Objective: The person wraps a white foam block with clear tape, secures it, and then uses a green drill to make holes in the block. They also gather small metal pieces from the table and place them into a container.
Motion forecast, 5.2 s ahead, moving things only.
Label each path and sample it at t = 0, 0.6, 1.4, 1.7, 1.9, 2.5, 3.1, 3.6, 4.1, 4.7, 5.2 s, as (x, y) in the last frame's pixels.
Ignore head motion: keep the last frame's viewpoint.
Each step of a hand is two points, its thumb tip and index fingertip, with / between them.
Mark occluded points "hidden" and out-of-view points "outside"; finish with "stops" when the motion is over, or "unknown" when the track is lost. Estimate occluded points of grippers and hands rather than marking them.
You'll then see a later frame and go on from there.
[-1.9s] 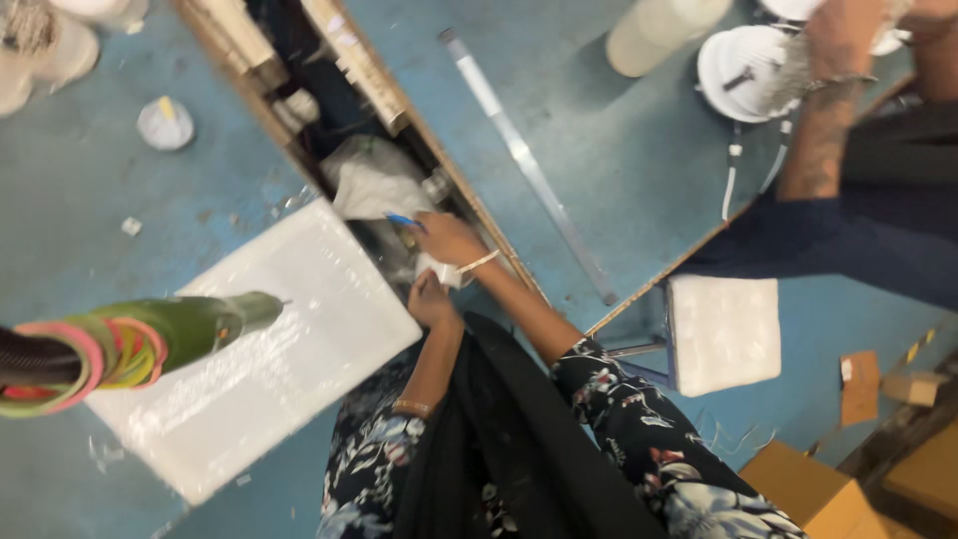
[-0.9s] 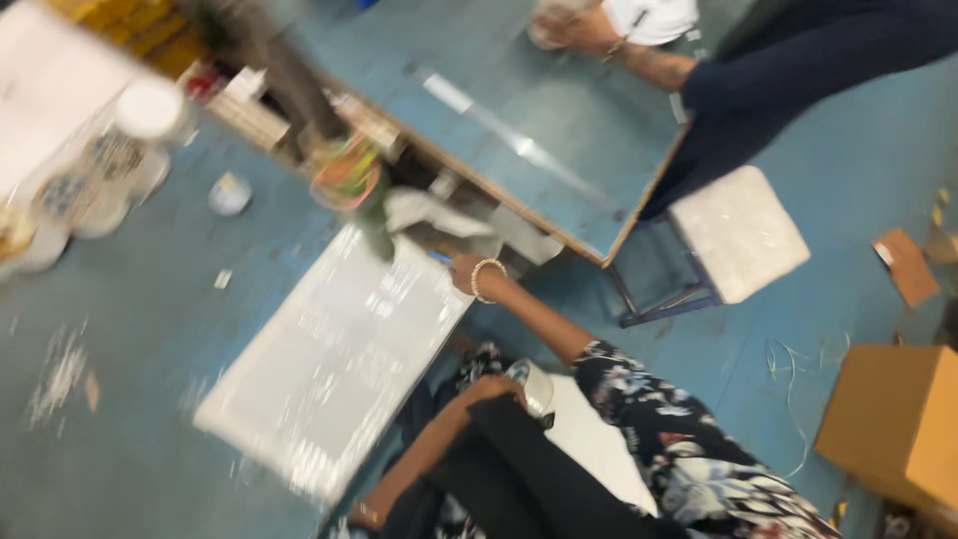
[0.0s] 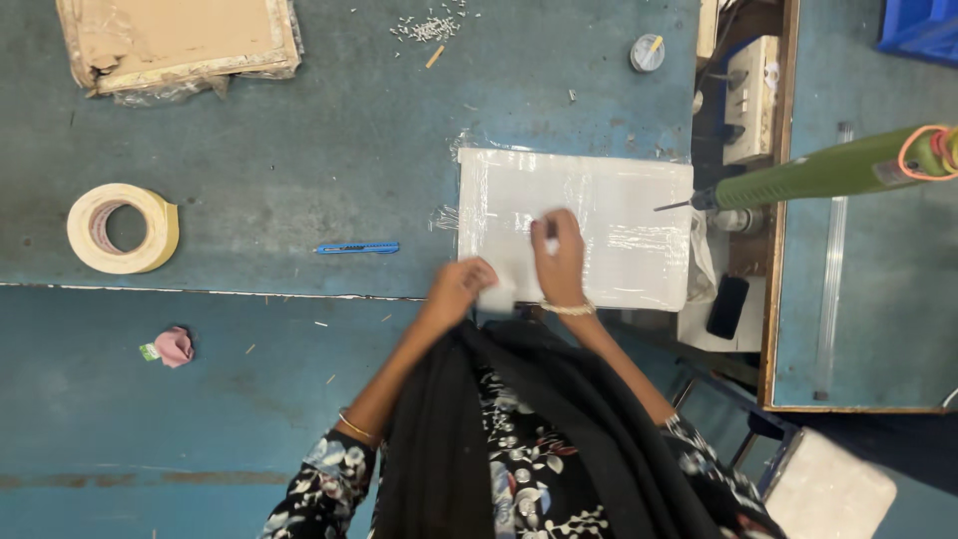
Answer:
blue utility knife: (358, 249) (358, 249) (358, 249) (358, 249) (358, 249) (358, 249) (358, 249) (358, 249) (358, 249) (341, 251) (439, 298)
clear tape roll: (495, 293) (470, 267) (482, 277) (478, 255) (463, 244) (462, 253) (455, 306) (457, 330) hidden hidden hidden
left hand: (492, 282)/(492, 282) (453, 239)/(454, 236) (436, 225)/(433, 226) (454, 179)/(451, 178) (455, 153)/(450, 153) (456, 147)/(447, 115) (507, 180)/(472, 135) (504, 210)/(463, 164) (479, 332)/(462, 291) (444, 304)/(447, 306) (446, 302)/(450, 302)
right hand: (522, 231)/(527, 231) (470, 280)/(470, 272) (477, 277)/(481, 281) (476, 256)/(469, 264) (469, 226)/(461, 238) (458, 233)/(453, 253) (454, 289)/(447, 306) (460, 312)/(448, 327) (463, 307)/(455, 318) (361, 262)/(359, 236) (437, 315)/(449, 299)

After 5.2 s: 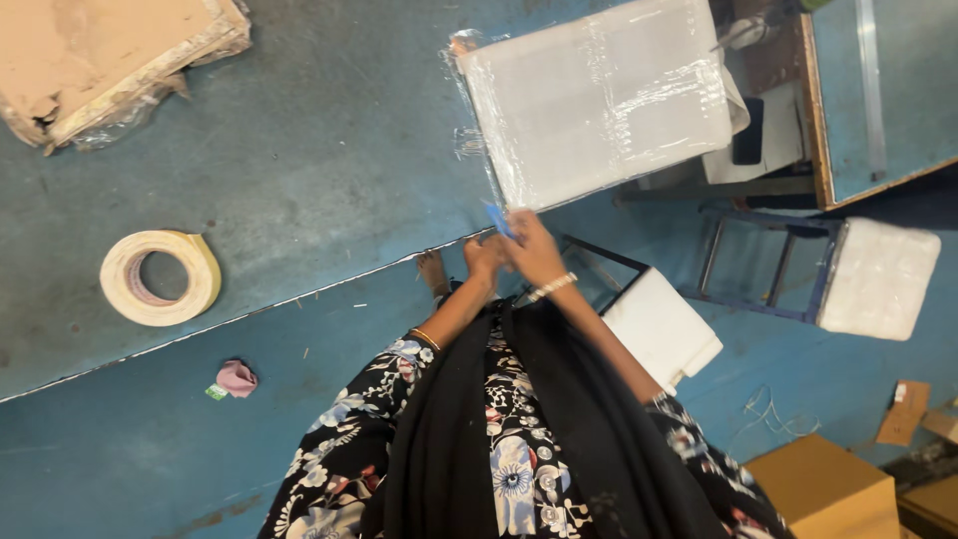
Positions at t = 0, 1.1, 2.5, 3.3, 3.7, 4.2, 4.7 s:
blue utility knife: (500, 222) (541, 224) (506, 237) (452, 186) (427, 186) stops
clear tape roll: hidden (515, 237) (498, 271) (415, 237) (421, 220) (434, 242) (421, 161)
left hand: (495, 227)/(498, 226) (507, 228)/(506, 227) (495, 256)/(496, 253) (402, 233)/(404, 220) (406, 214)/(395, 201) (422, 245)/(404, 232) (406, 165)/(389, 147)
right hand: (501, 240)/(507, 220) (534, 232)/(526, 238) (505, 249)/(502, 244) (455, 197)/(457, 194) (474, 182)/(482, 127) (443, 99)/(455, 43) (663, 66)/(696, 37)

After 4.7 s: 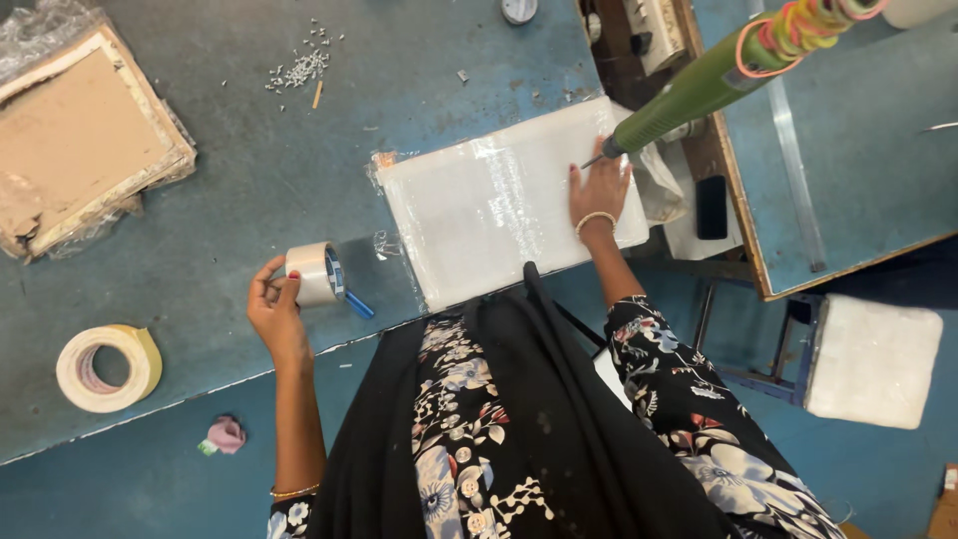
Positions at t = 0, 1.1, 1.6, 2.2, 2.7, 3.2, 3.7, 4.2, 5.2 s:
clear tape roll: (314, 274) (379, 274) (354, 303) (433, 221) (525, 225) (540, 240) (502, 246) (473, 244) (407, 258)
left hand: (296, 279)/(283, 263) (369, 264)/(361, 252) (342, 297)/(335, 282) (416, 209)/(403, 194) (451, 178)/(412, 151) (461, 152)/(396, 143) (454, 209)/(469, 199) (442, 232)/(453, 218) (384, 235)/(390, 233)
right hand: (569, 171)/(597, 146) (528, 146)/(530, 117) (547, 134)/(576, 106) (442, 246)/(439, 233) (519, 239)/(520, 230) (536, 256)/(538, 244) (511, 287)/(503, 267) (489, 283)/(481, 266) (423, 294)/(413, 283)

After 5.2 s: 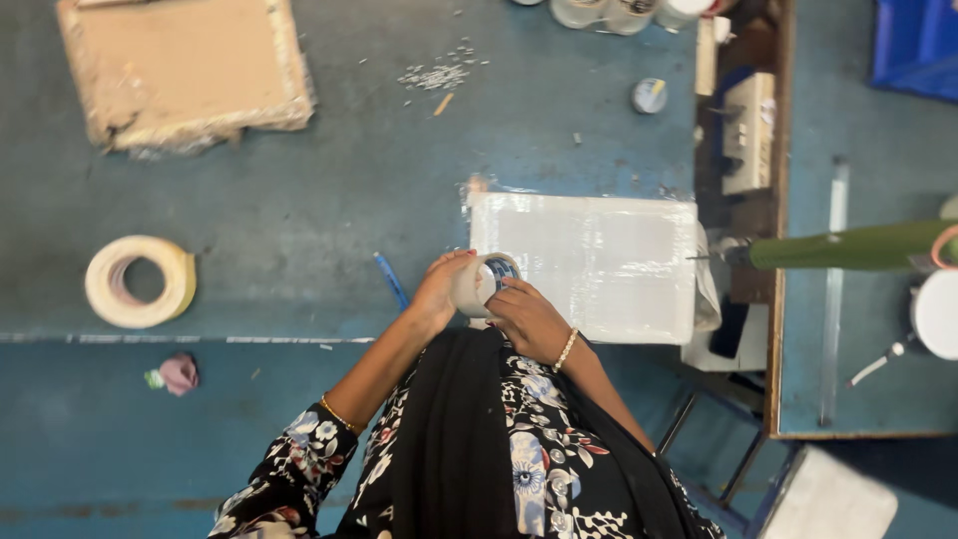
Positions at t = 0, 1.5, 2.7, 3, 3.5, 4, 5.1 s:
clear tape roll: (486, 284) (238, 253) stops
worn brown pad wrapped in plastic: (186, 66) (173, 47) (667, 343) (753, 421) (741, 291) (756, 230) (700, 242)
left hand: (466, 254)/(471, 253) (186, 96)/(178, 84) (638, 343)/(658, 328) (724, 395)/(738, 375) (630, 284)/(629, 278) (537, 317)/(539, 311) (565, 287)/(561, 294)
right hand: (494, 325)/(488, 311) (486, 264)/(497, 251) (652, 436)/(678, 365) (752, 457)/(774, 428) (734, 310)/(746, 302) (743, 243)/(758, 232) (688, 267)/(716, 258)

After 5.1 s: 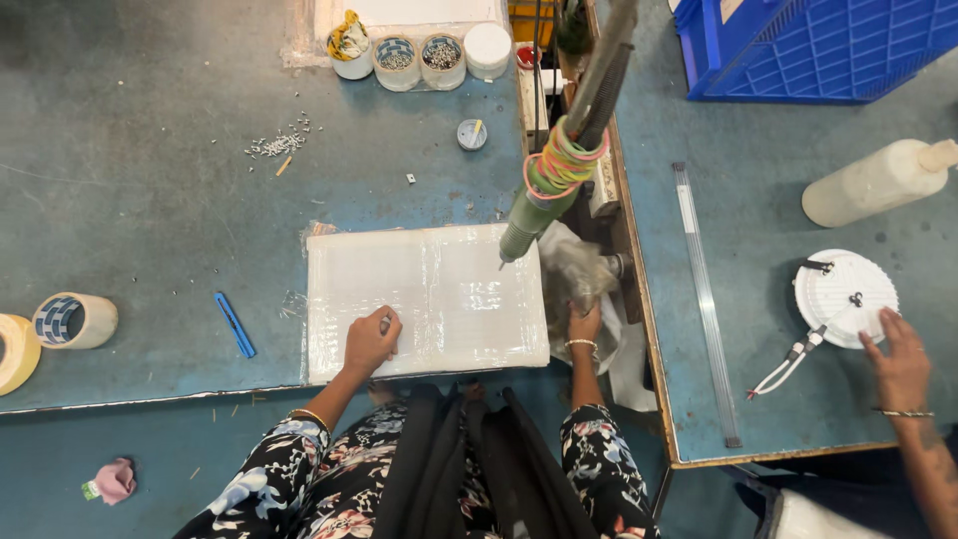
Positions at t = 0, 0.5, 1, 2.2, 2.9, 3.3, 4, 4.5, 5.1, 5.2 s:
blue utility knife: (235, 325) (235, 325) (235, 325) (235, 325) (235, 325) (240, 307) (196, 244) (99, 300) (34, 394) (49, 425)
clear tape roll: (75, 320) (75, 320) (75, 320) (75, 320) (75, 320) (75, 320) (75, 320) (75, 320) (17, 401) (46, 431)
yellow tape roll: (12, 353) (12, 353) (12, 353) (12, 353) (12, 353) (12, 353) (6, 345) (5, 344) (34, 425) (59, 450)
worn brown pad wrapped in plastic: (579, 269) (600, 293) hidden hidden hidden hidden hidden hidden hidden hidden
left hand: (398, 319)/(398, 328) (400, 319)/(400, 327) (397, 318)/(398, 324) (396, 322)/(396, 328) (329, 319)/(319, 311) (258, 326)/(248, 332) (51, 348)/(26, 341) (51, 362)/(25, 346) (5, 420)/(29, 398) (44, 444)/(64, 424)
right hand: (564, 294)/(594, 283) (583, 303)/(597, 296) (563, 318)/(570, 318) (569, 297)/(574, 297) (591, 378)/(596, 372) (356, 313)/(353, 305) (218, 262)/(217, 283) (120, 322)/(121, 298) (54, 412)/(66, 406) (69, 447)/(81, 443)

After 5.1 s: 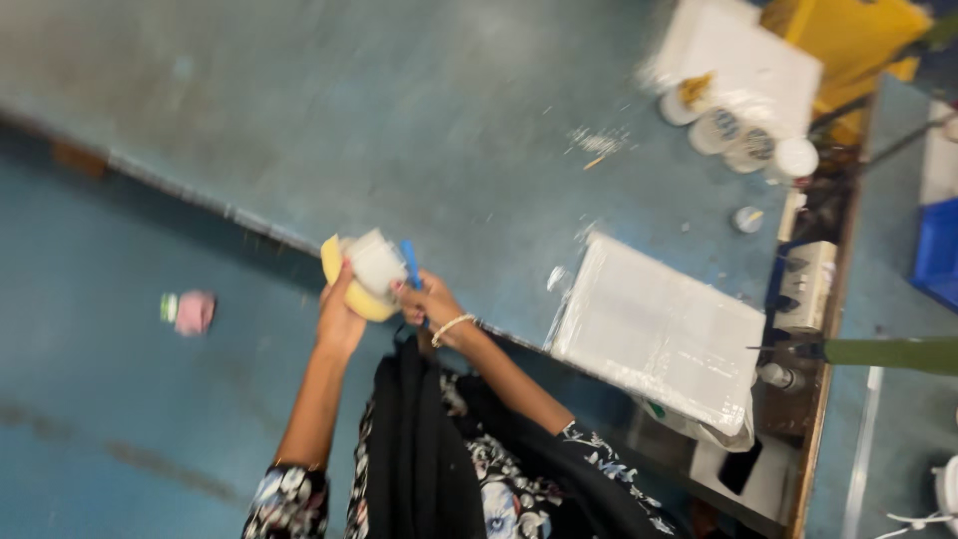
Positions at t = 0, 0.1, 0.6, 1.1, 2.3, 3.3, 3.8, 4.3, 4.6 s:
blue utility knife: (413, 269) (412, 300) (540, 366) (626, 346) (740, 125) stops
clear tape roll: (376, 262) (381, 296) (387, 321) hidden hidden hidden hidden hidden hidden
yellow tape roll: (353, 281) (359, 311) (389, 324) hidden hidden hidden hidden hidden hidden
small wooden stick: (593, 162) (593, 162) (593, 162) (593, 162) (593, 162) (595, 168) (569, 184) (674, 246) hidden
left hand: (347, 269)/(356, 256) (359, 303)/(366, 291) (420, 336)/(412, 326) (451, 316)/(450, 309) (504, 176)/(501, 174) (581, 173)/(584, 165) (563, 189)/(563, 186) (671, 243)/(670, 243) (685, 251)/(684, 248)
right hand: (401, 286)/(401, 284) (397, 320)/(397, 319) (537, 381)/(532, 375) (614, 365)/(613, 357) (727, 126)/(730, 129) (641, 170)/(641, 168) (688, 222)/(696, 218) (688, 247)/(677, 242) (687, 254)/(683, 250)

